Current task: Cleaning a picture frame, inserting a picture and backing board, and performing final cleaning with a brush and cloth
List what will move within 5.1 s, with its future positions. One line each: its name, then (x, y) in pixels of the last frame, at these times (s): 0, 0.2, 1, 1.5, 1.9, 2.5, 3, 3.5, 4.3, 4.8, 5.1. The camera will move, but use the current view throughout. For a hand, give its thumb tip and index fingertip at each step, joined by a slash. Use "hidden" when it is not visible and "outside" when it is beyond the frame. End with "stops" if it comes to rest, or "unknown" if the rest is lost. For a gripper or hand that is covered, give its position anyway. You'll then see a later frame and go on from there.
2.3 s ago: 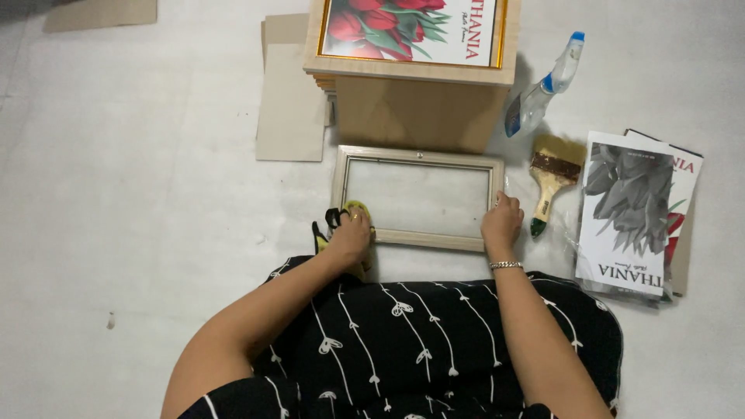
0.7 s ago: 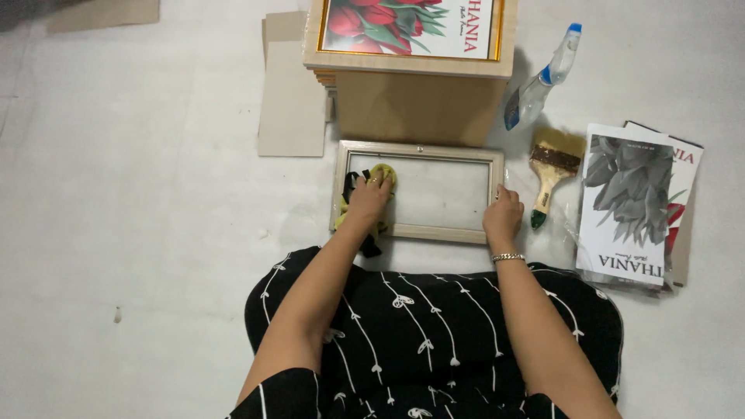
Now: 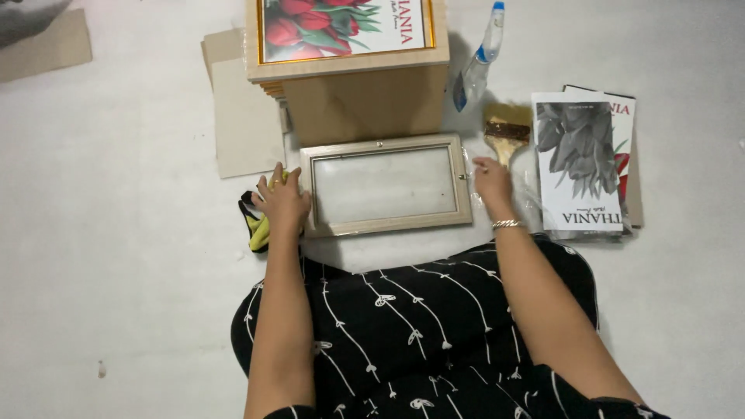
grey tulip picture sheet with white back: (577, 165) (577, 165) (587, 167) (500, 138) (399, 228) (392, 192) (390, 182) (390, 183) stops
left hand: (307, 195)/(299, 173) (334, 195)/(327, 179) (329, 194)/(322, 190) (335, 194)/(326, 186) (369, 191)/(356, 165) (349, 203)/(337, 195) (352, 204)/(334, 171) (356, 214)/(339, 179) (365, 204)/(344, 171) (342, 194)/(311, 174) (344, 191)/(313, 171)
right hand: (476, 172)/(469, 164) (546, 143)/(539, 142) (567, 172)/(566, 173) (490, 179)/(497, 190) (460, 195)/(450, 189) (453, 176)/(453, 167) (437, 200)/(438, 175) (431, 199)/(437, 174) (431, 197)/(431, 170) (511, 164)/(519, 162) (512, 172)/(530, 165)

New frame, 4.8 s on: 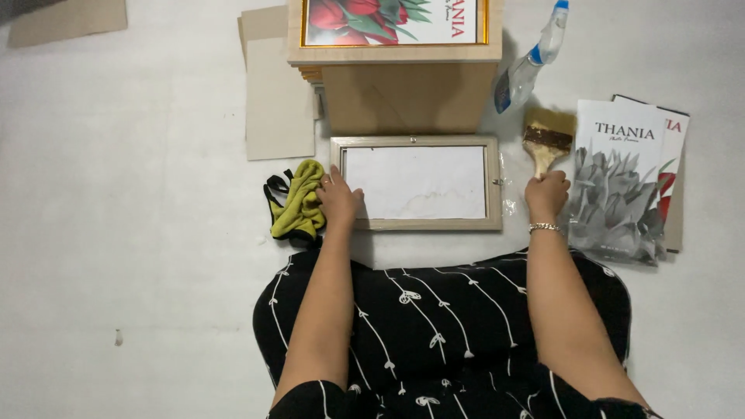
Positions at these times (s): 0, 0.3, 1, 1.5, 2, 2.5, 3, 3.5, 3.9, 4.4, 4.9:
wide wooden paintbrush: (547, 148) (550, 147) (588, 132) (573, 140) (547, 163) stops
clear plastic sheet: (518, 204) (518, 204) (539, 199) (484, 183) (468, 194) (452, 198) (417, 199) (425, 188) (405, 191) (412, 190) (412, 189)
left hand: (362, 192)/(333, 168) (365, 189)/(336, 165) (526, 227)/(533, 217) (470, 188)/(445, 186) (447, 194)/(435, 181) (418, 206)/(409, 195) (388, 193)/(365, 175) (408, 201)/(361, 159) (349, 192)/(334, 169) (364, 206)/(360, 175) (351, 202)/(354, 172)
right hand: (536, 180)/(545, 178) (537, 188)/(556, 183) (577, 171)/(582, 168) (558, 178)/(567, 175) (523, 191)/(530, 197) (492, 183)/(501, 190) (436, 198)/(442, 180) (420, 224)/(406, 206) (439, 201)/(433, 187) (446, 206)/(450, 182) (458, 201)/(467, 179)

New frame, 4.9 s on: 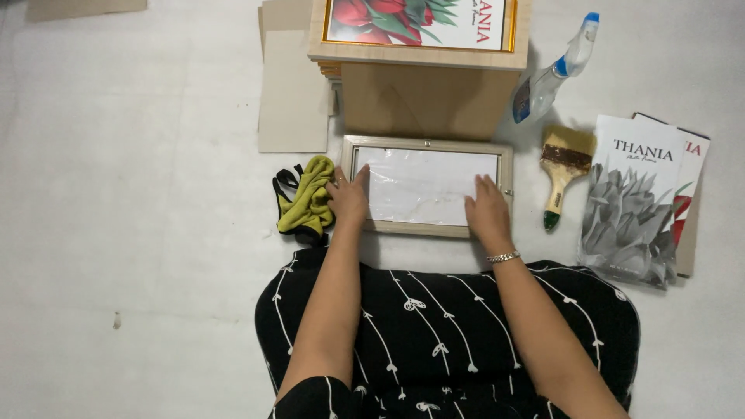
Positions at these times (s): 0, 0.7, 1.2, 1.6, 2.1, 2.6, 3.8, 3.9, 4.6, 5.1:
plywood backing board: (427, 102) (427, 102) (427, 102) (430, 111) (422, 126) (486, 190) (450, 192) (448, 191) (430, 187) (428, 190)
left hand: (361, 198)/(365, 167) (356, 194)/(366, 169) (359, 195)/(368, 170) (362, 197)/(368, 177) (363, 206)/(365, 181) (353, 208)/(365, 178) (357, 197)/(362, 175) (358, 203)/(361, 175) (374, 210)/(338, 173) (373, 209)/(340, 174)
right hand: (468, 201)/(478, 179) (445, 207)/(474, 186) (430, 204)/(433, 182) (499, 116)/(523, 110) (507, 125)/(516, 121) (573, 181)/(572, 178) (506, 192)/(533, 187) (502, 192)/(528, 187) (481, 190)/(508, 184) (478, 193)/(503, 178)

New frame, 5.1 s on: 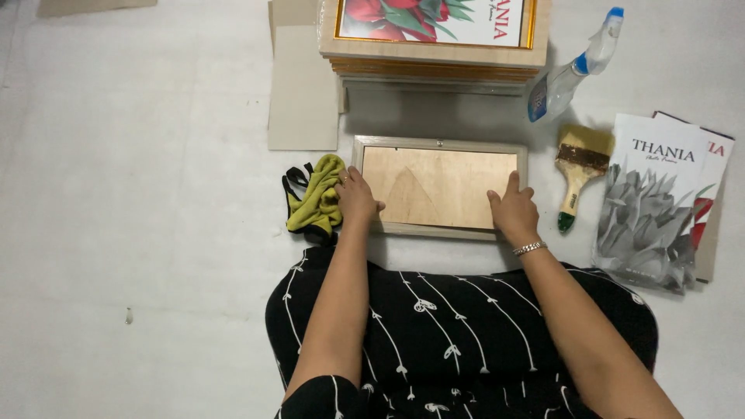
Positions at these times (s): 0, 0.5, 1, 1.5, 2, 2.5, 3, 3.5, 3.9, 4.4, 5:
right hand: (490, 191)/(515, 176) (490, 201)/(513, 176) (512, 200)/(516, 194) (517, 198)/(517, 194) (516, 199)/(517, 190) (515, 196)/(519, 184) (518, 192)/(521, 183) (517, 191)/(524, 186) (518, 191)/(524, 185) (503, 200)/(510, 174) (502, 196)/(508, 171)

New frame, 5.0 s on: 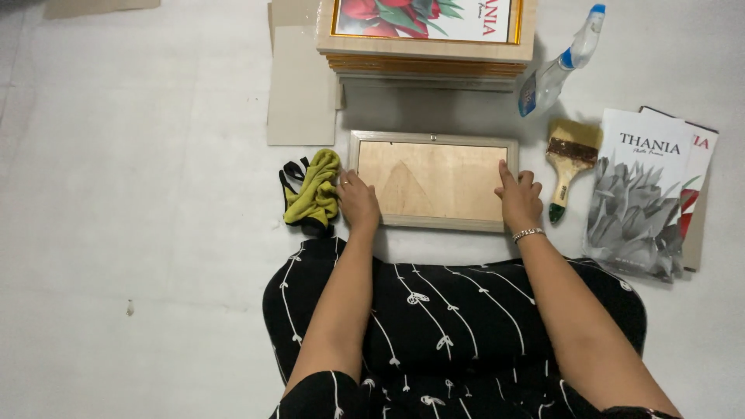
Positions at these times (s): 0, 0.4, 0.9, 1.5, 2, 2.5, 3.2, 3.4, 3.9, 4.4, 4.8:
wide wooden paintbrush: (570, 158) (570, 158) (570, 158) (570, 158) (570, 158) (570, 158) (570, 158) (565, 160) (581, 148) (567, 180) (527, 194)
left hand: (371, 189)/(353, 174) (369, 188)/(358, 175) (361, 184)/(358, 174) (361, 181)/(359, 173) (366, 186)/(355, 167) (381, 192)/(371, 173) (379, 195)/(369, 175) (381, 193)/(370, 173) (377, 187)/(358, 167) (369, 177)/(356, 168) (369, 174)/(358, 166)
right hand: (498, 188)/(503, 163) (495, 187)/(500, 162) (496, 188)/(500, 165) (494, 191)/(505, 165) (491, 195)/(505, 177) (491, 194)/(502, 178) (524, 188)/(522, 177) (550, 193)/(564, 183) (578, 166)/(591, 158) (559, 175)/(562, 168) (521, 191)/(516, 183)

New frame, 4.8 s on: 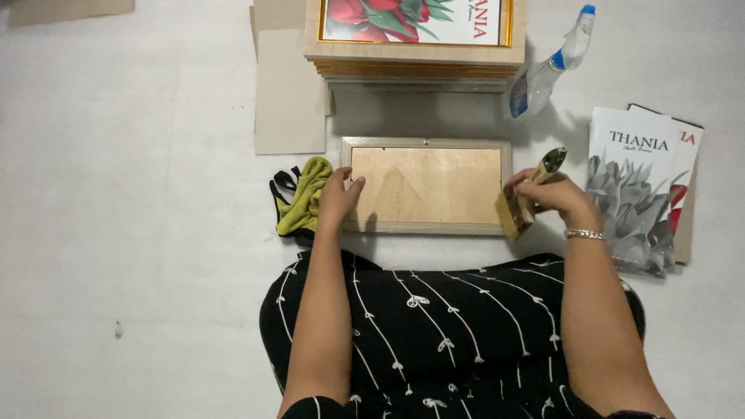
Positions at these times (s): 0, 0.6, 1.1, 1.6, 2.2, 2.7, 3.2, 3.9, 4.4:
wide wooden paintbrush: (524, 198) (521, 184) (504, 210) (358, 202) (384, 161) (383, 149) (518, 176) (463, 205) (429, 208)
left hand: (363, 180)/(351, 172) (364, 181)/(352, 173) (353, 170)/(344, 163) (317, 160)/(316, 158) (317, 163)/(316, 159) (316, 165)/(315, 162) (317, 167)/(320, 163) stops
right hand: (515, 193)/(509, 185) (511, 170)/(522, 173) (499, 215)/(498, 203) (353, 208)/(357, 197) (370, 162)/(385, 153) (391, 160)/(387, 146) (519, 177)/(518, 164) (462, 207)/(457, 193) (431, 207)/(426, 191)

